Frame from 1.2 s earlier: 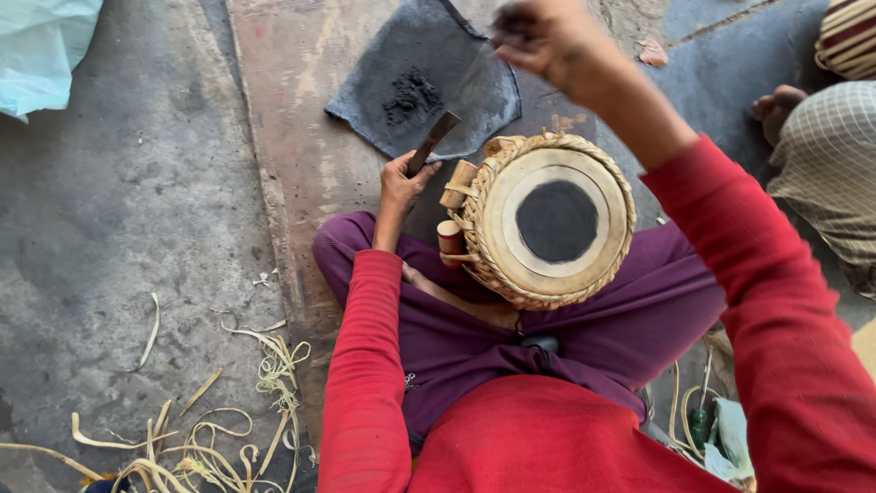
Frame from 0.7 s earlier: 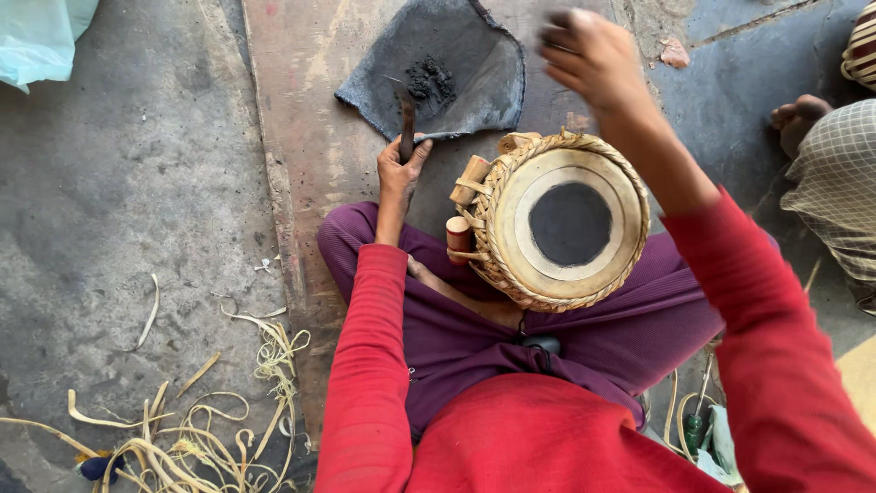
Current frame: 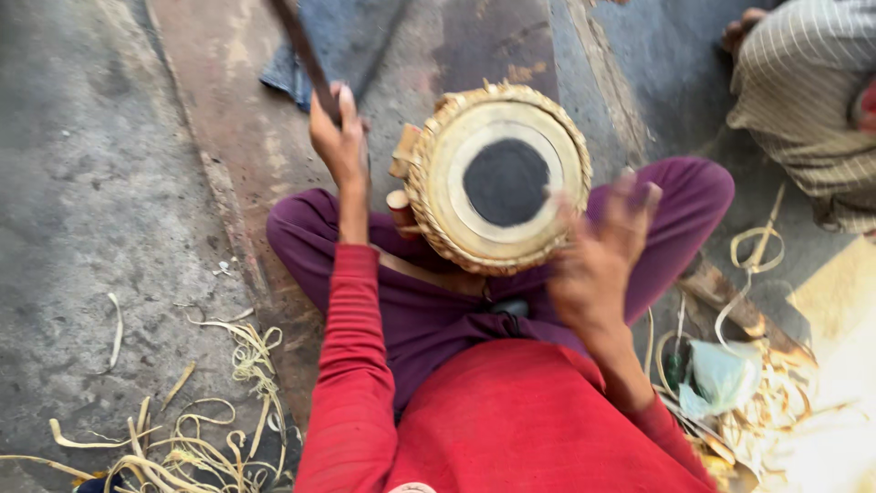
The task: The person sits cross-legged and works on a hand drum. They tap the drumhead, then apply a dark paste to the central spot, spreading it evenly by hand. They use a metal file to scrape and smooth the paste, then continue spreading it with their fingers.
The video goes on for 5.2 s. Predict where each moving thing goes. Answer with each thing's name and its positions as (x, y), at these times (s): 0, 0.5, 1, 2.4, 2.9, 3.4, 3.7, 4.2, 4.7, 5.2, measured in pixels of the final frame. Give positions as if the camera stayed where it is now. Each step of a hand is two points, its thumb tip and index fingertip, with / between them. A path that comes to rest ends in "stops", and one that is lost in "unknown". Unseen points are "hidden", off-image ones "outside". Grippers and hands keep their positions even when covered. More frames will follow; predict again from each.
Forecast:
tabla hand drum: (500, 179) (501, 179) (498, 180) (517, 183) (517, 181) (515, 180) (516, 181) (504, 175) (506, 182) (501, 182)
curved metal file: (301, 48) (531, 42) (469, 51) hidden (504, 45) (499, 40) (520, 39) (555, 37) (591, 35) (527, 34)
left hand: (344, 83)/(342, 78) (468, 62)/(471, 58) (463, 60)/(464, 62) (491, 59)/(488, 57) (488, 62)/(489, 47) (488, 57)/(483, 52) (483, 57)/(478, 50) (429, 39)/(429, 34) (514, 63)/(516, 71) (502, 58)/(495, 62)
right hand: (571, 240)/(569, 196) (518, 227)/(518, 178) (507, 188)/(495, 147) (538, 248)/(531, 205) (524, 200)/(514, 159) (514, 205)/(498, 167) (537, 232)/(552, 185) (532, 203)/(519, 163) (496, 235)/(479, 193) (494, 245)/(485, 201)

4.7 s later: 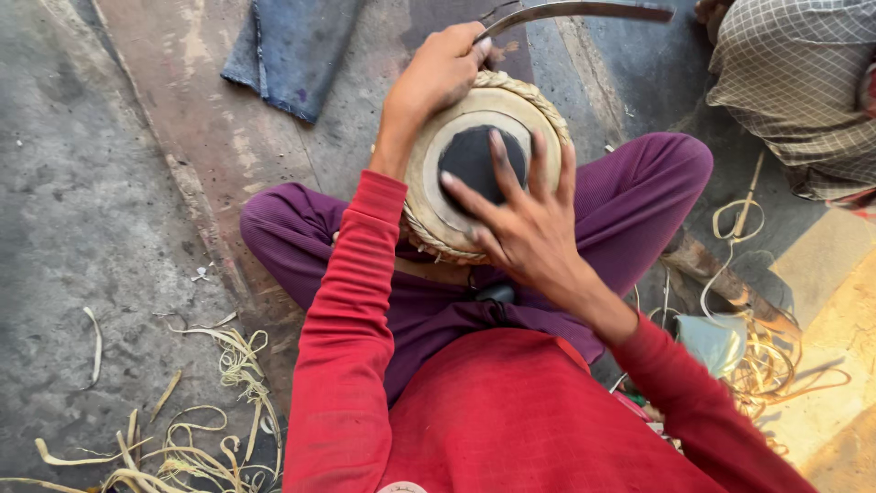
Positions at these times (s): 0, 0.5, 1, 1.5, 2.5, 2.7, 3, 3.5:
curved metal file: (561, 8) (496, 10) (509, 3) outside (495, 5) outside (496, 5) (479, 18)
left hand: (484, 42)/(487, 50) (471, 37)/(465, 42) (470, 35)/(466, 43) (468, 36)/(462, 40) (469, 30)/(462, 37) stops
right hand: (476, 222)/(455, 180) (475, 232)/(462, 188) (498, 244)/(490, 198) (512, 219)/(509, 172) (484, 245)/(480, 199) (476, 180)/(464, 139) (505, 241)/(507, 194) (501, 239)/(497, 195)

